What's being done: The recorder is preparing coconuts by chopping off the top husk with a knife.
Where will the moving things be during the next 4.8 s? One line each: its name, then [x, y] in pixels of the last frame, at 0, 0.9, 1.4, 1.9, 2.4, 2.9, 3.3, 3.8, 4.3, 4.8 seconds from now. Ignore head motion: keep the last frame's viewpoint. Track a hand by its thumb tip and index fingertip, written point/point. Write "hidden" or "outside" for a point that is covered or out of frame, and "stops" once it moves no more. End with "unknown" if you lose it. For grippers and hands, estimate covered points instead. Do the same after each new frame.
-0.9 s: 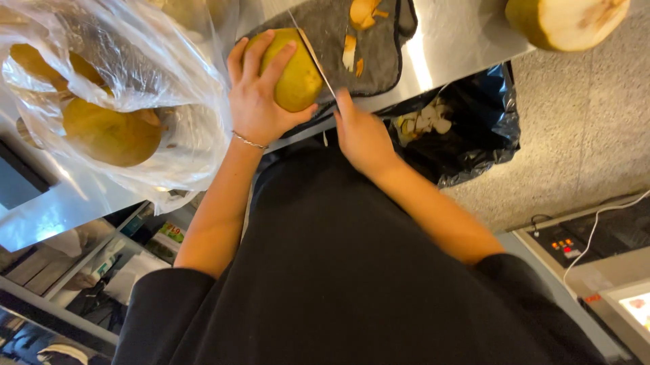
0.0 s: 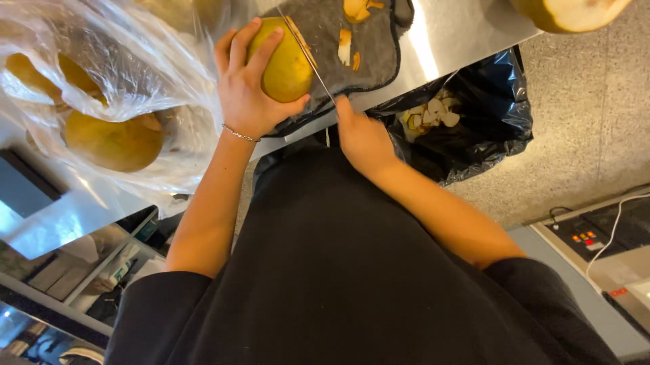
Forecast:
green-yellow coconut: [276, 61] [282, 58] [282, 55] [283, 52] [288, 47] [286, 43] [269, 55] [257, 60] [252, 68] [267, 47]
black-handled knife: [315, 69] [320, 70] [323, 73] [318, 69] [318, 50] [333, 65] [325, 68] [317, 71] [313, 62] [313, 43]
pale coconut husk slice: hidden hidden hidden hidden hidden [335, 15] [335, 15] [306, 36] [299, 22] outside
left hand: [301, 97]/[279, 33] [299, 95]/[281, 32] [299, 98]/[288, 34] [298, 91]/[288, 24] [302, 88]/[290, 20] [299, 88]/[286, 19] [289, 95]/[269, 33] [284, 100]/[247, 26] [256, 76]/[223, 22] [285, 53]/outside
right hand: [337, 119]/[342, 110] [326, 101]/[331, 90] [336, 118]/[338, 98] [330, 115]/[331, 101] [320, 88]/[328, 74] [339, 102]/[351, 87] [341, 113]/[351, 104] [339, 118]/[347, 107] [340, 115]/[348, 104] [328, 93]/[338, 82]

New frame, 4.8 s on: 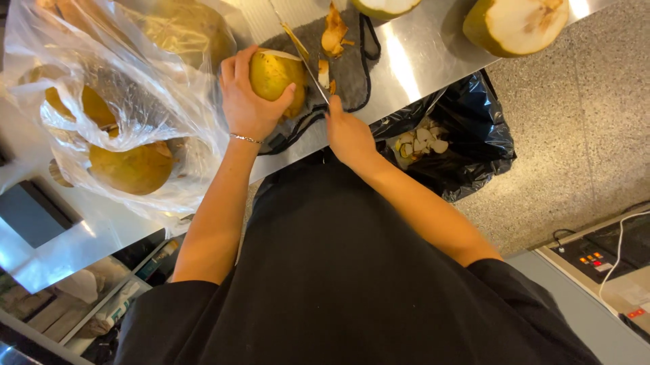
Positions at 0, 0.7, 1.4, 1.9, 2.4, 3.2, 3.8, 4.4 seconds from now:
green-yellow coconut: [274, 83] [282, 89] [282, 93] [274, 103] [267, 107] [286, 30] [356, 75] [329, 97]
black-handled knife: [313, 78] [318, 82] [338, 80] [332, 50] [289, 73] [285, 69] stops
pale coconut husk slice: [297, 43] [297, 43] [297, 43] [297, 43] [297, 43] [424, 99] [481, 125] [411, 142]
left hand: [289, 87]/[256, 47] [294, 93]/[271, 50] [288, 120]/[262, 74] [289, 130]/[272, 82] [279, 136]/[263, 82] [232, 43]/[266, 26] [318, 38]/[372, 44] [283, 76]/[302, 54]
right hand: [328, 120]/[336, 110] [335, 132]/[339, 113] [347, 136]/[356, 114] [366, 90]/[378, 71] [330, 82]/[336, 64] [323, 46]/[334, 23] [470, 128]/[532, 109] [333, 150]/[373, 59]

